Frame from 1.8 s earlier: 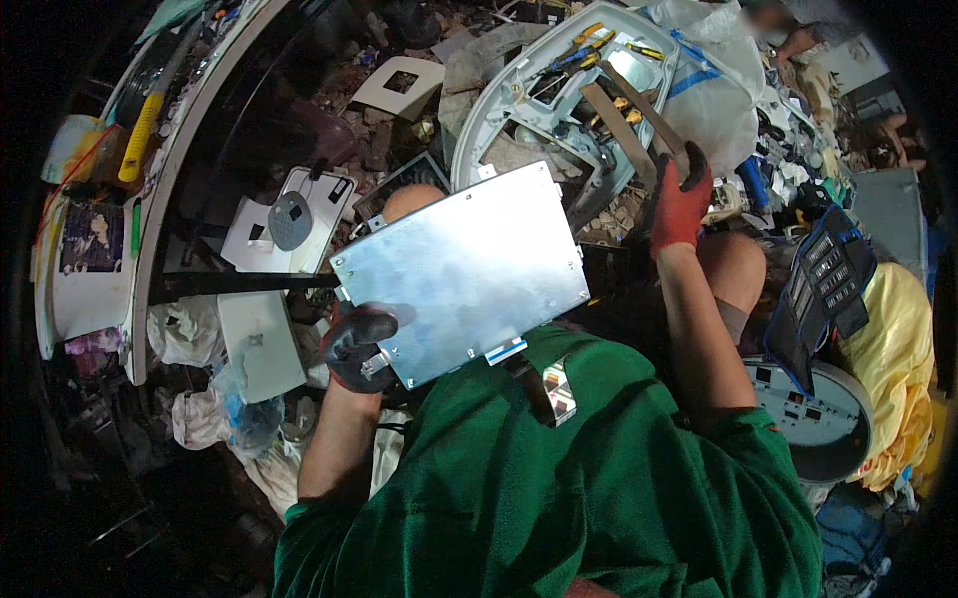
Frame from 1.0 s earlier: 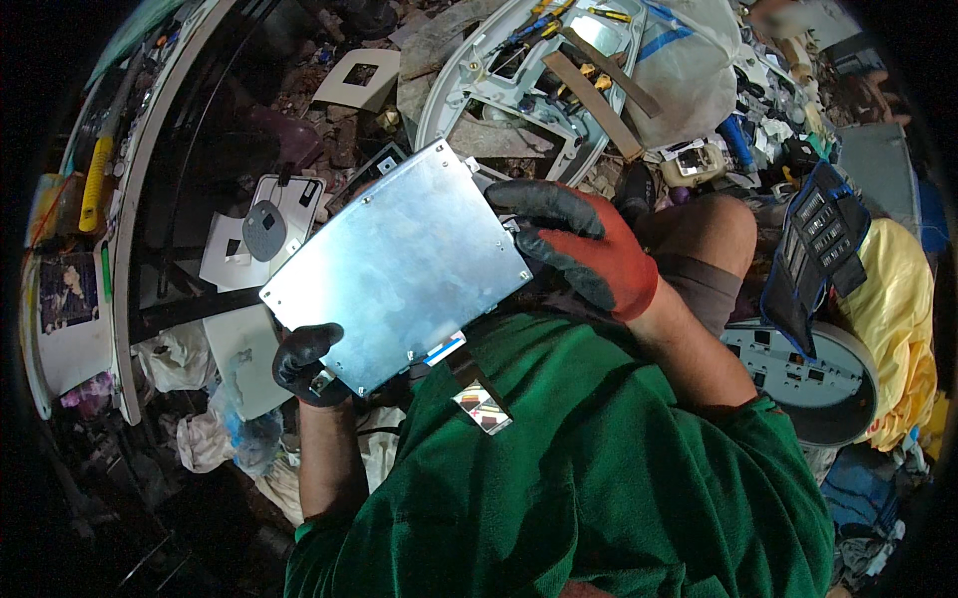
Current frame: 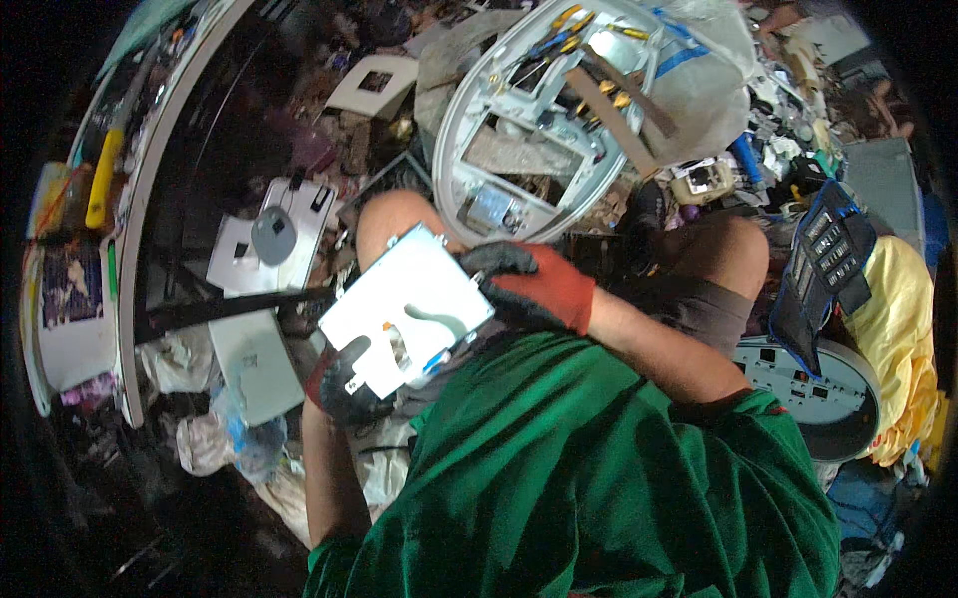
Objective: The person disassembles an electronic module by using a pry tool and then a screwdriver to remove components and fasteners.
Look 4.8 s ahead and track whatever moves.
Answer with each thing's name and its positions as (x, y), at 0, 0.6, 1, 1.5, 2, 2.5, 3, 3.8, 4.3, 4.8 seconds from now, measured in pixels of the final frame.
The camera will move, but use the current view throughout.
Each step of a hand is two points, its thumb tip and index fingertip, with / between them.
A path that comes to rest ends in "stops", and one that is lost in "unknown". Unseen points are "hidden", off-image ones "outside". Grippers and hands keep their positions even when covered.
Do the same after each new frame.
black and blue screwdriver bit case: (822, 269) (822, 269) (822, 269) (822, 269) (822, 269) (811, 273) (800, 268) (820, 280) (831, 282) (710, 311)
left hand: (355, 337)/(369, 327) (341, 339)/(364, 331) (282, 311)/(271, 296) (274, 294)/(267, 276) (543, 244)/(546, 214) (774, 245)/(767, 223) (773, 234)/(772, 242) (800, 274)/(799, 269) (806, 274)/(806, 245) (680, 445)/(670, 382)
right hand: (492, 290)/(468, 266) (508, 288)/(487, 255) (564, 253)/(553, 229) (679, 276)/(665, 251) (834, 378)/(838, 378) (830, 283)/(824, 296) (818, 288)/(829, 302) (838, 296)/(838, 287) (862, 307)/(860, 289) (766, 288)/(759, 277)

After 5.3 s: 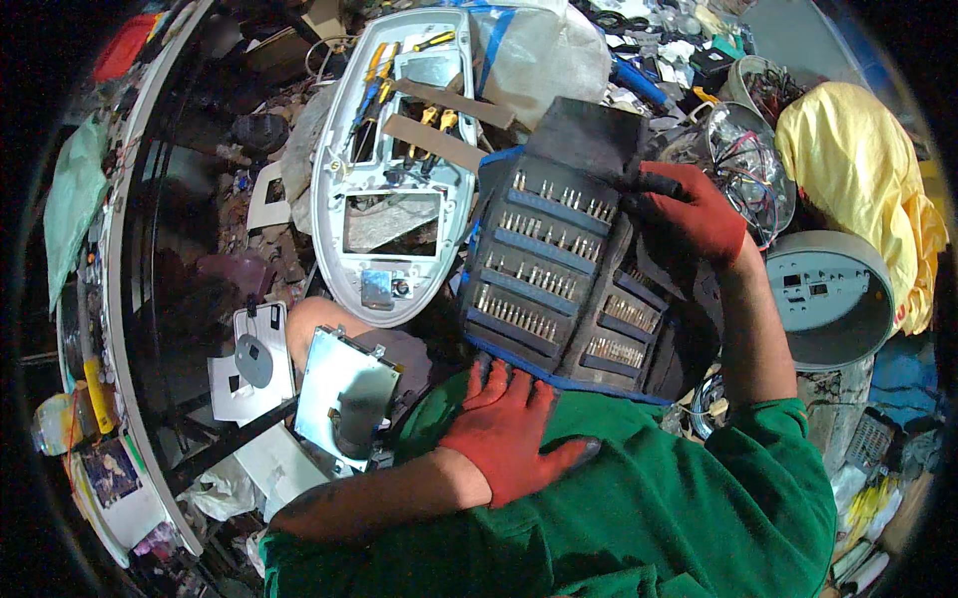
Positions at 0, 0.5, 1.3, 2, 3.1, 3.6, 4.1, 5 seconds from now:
black and blue screwdriver bit case: (584, 262) (539, 257) (553, 259) (547, 254) (548, 243) (549, 263) (531, 249) (537, 239)
left hand: (581, 446)/(541, 371) (555, 379)/(510, 332) (551, 382)/(514, 343) (503, 375)/(492, 339) (421, 43)/(410, 40) (435, 18)/(412, 13) (200, 333)/(165, 306) (132, 426)/(121, 423)
right hand: (643, 205)/(623, 177) (560, 178)/(556, 153) (598, 206)/(604, 166) (656, 239)/(667, 190) (651, 259)/(661, 207) (660, 241)/(677, 206) (646, 209)/(652, 181) (654, 213)/(662, 178)

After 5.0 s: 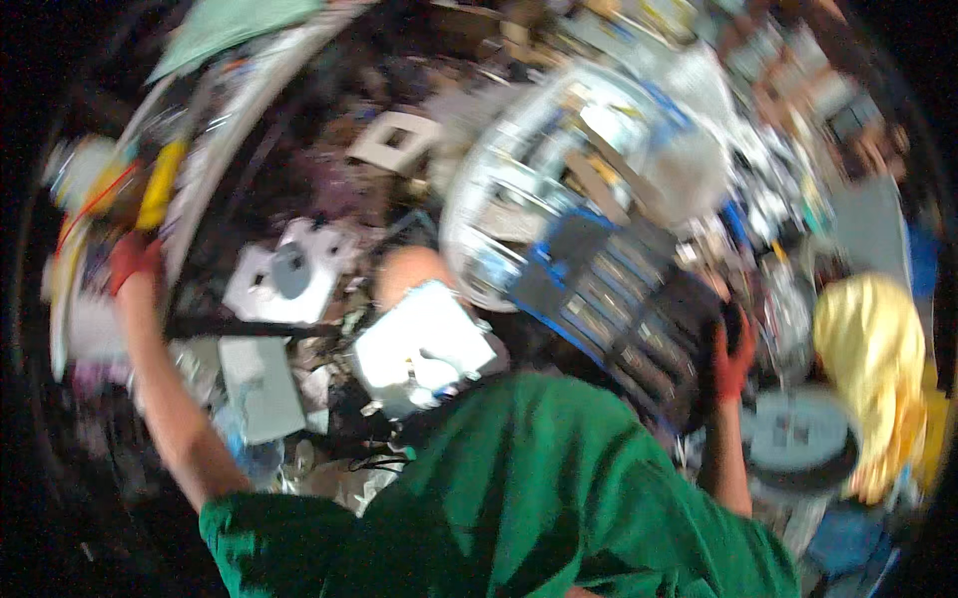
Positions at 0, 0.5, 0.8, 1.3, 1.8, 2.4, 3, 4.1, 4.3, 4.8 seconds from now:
black and blue screwdriver bit case: (629, 306) (637, 324) (632, 321) (632, 315) (626, 314) (629, 315) (627, 316) (646, 317) (657, 314) (654, 313)
left hand: (161, 228)/(150, 217) (133, 232)/(120, 217) (286, 264)/(278, 221) (524, 387)/(536, 354) (509, 421)/(524, 384) (337, 317)/(335, 293) (366, 325)/(365, 298) (563, 258)/(586, 232) (598, 252)/(617, 224) (620, 265)/(638, 236)
right hand: (722, 331)/(738, 310) (719, 344)/(739, 320) (719, 347)/(737, 323) (719, 349)/(740, 322) (721, 350)/(743, 321) (724, 337)/(741, 304) (721, 339)/(735, 305) (710, 353)/(731, 324) (708, 356)/(729, 328) (704, 358)/(725, 330)

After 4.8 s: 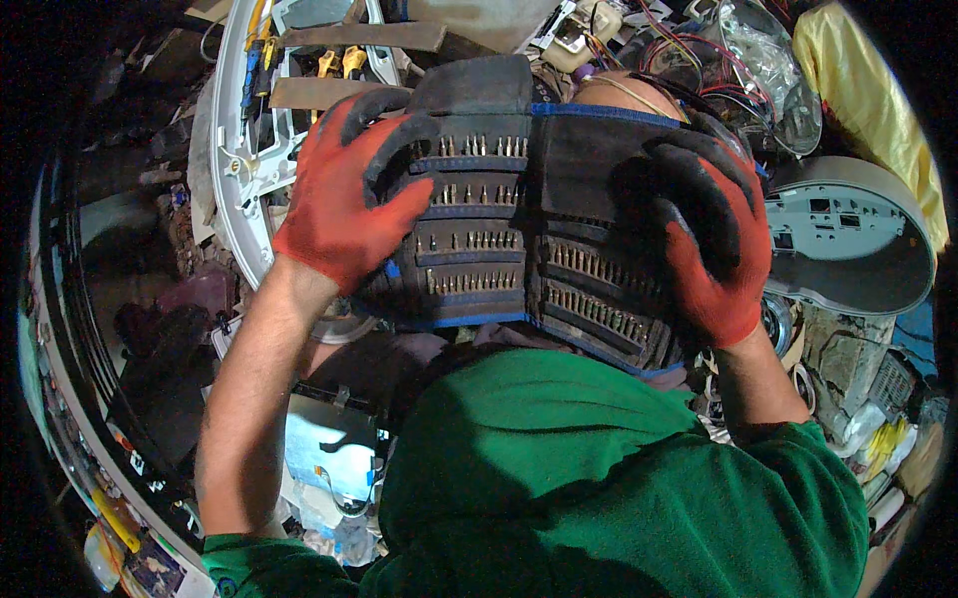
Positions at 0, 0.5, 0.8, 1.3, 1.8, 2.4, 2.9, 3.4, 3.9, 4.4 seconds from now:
black and blue screwdriver bit case: (527, 217) (533, 211) (538, 211) (541, 210) (545, 214) (546, 224) (537, 227) (525, 236) (386, 382) (386, 382)
blue and black bit screwdriver: (250, 67) (250, 67) (250, 67) (250, 67) (250, 67) (250, 67) (250, 67) (250, 67) (250, 67) (253, 101)
left hand: (420, 186)/(412, 117) (452, 167)/(455, 106) (456, 164)/(463, 106) (455, 166)/(451, 104) (464, 174)/(462, 116) (471, 158)/(466, 107) (479, 153)/(473, 108) (460, 128)/(438, 81) (216, 301)/(221, 300) (210, 400)/(198, 377)
right hand: (669, 225)/(679, 161) (669, 225)/(682, 160) (667, 228)/(678, 161) (662, 231)/(674, 156) (633, 209)/(625, 135) (628, 212)/(627, 146) (596, 202)/(576, 125) (546, 202)/(522, 144) (422, 142)/(371, 106) (272, 91)/(260, 93)

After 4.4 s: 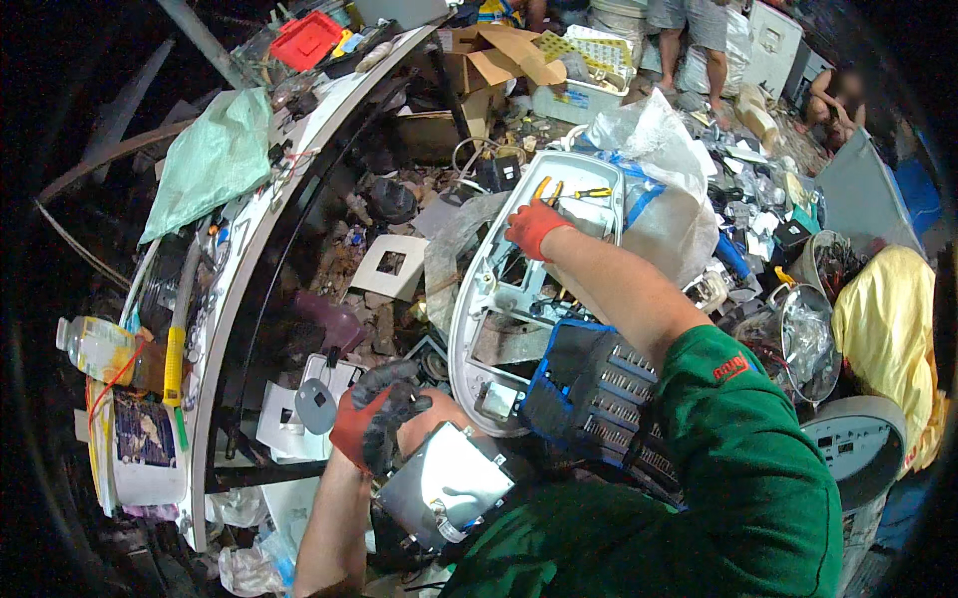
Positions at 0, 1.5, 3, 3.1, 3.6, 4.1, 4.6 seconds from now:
blue and black bit screwdriver: (513, 239) (567, 449) (542, 483) (541, 489) (546, 480) (533, 471) (531, 483)
small metal screwdriver bit: hidden hidden (448, 447) (469, 457) (481, 457) (480, 451) (464, 470)
left hand: (411, 391)/(410, 371) (392, 415)/(398, 403) (420, 453)/(418, 427) (446, 464)/(444, 438) (455, 462)/(455, 439) (466, 469)/(480, 454) (439, 480)/(443, 463)
right hand: (530, 244)/(520, 238) (586, 460)/(565, 420) (572, 502)/(551, 464) (568, 504)/(549, 466) (570, 496)/(548, 466) (557, 486)/(540, 461) (560, 497)/(548, 467)

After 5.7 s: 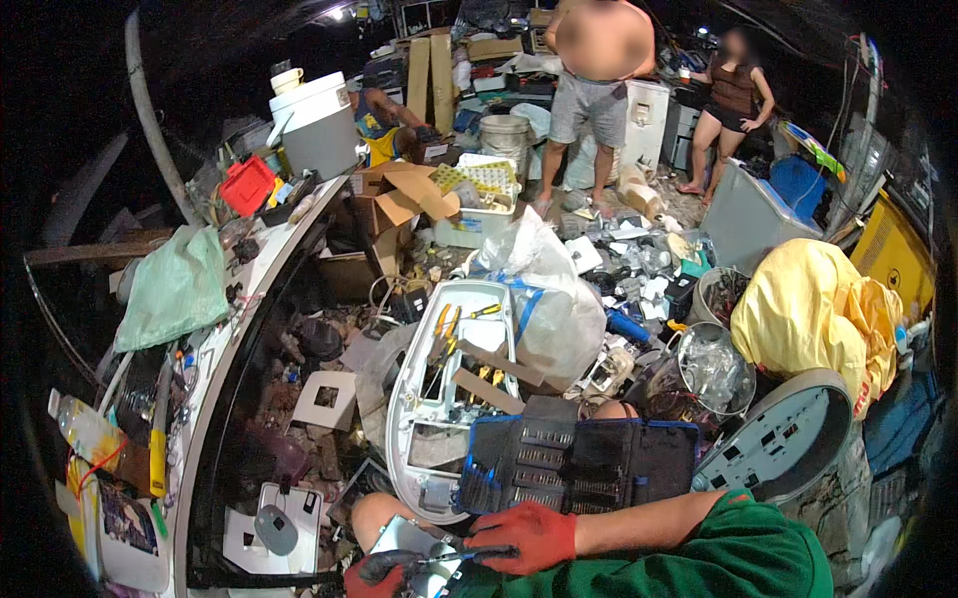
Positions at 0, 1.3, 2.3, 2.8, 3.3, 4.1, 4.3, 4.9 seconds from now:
silver metal panel module with ribbon cable: (415, 558) (415, 558) (414, 550) (420, 567) (417, 566) (419, 577) stops
blue and black bit screwdriver: (482, 552) (514, 499) (515, 470) (500, 515) (439, 530) (450, 517) (448, 518) (423, 519)
left hand: (395, 569)/(385, 557) (442, 561)/(419, 518) (376, 566)/(337, 531) (399, 579)/(364, 555) (407, 572)/(365, 542) (432, 531)/(401, 515) stops
right hand: (488, 562)/(467, 539) (532, 504)/(515, 481) (521, 485)/(512, 451) (525, 526)/(512, 487) (450, 538)/(434, 512) (458, 524)/(444, 500) (457, 522)/(445, 498) (433, 526)/(426, 506)

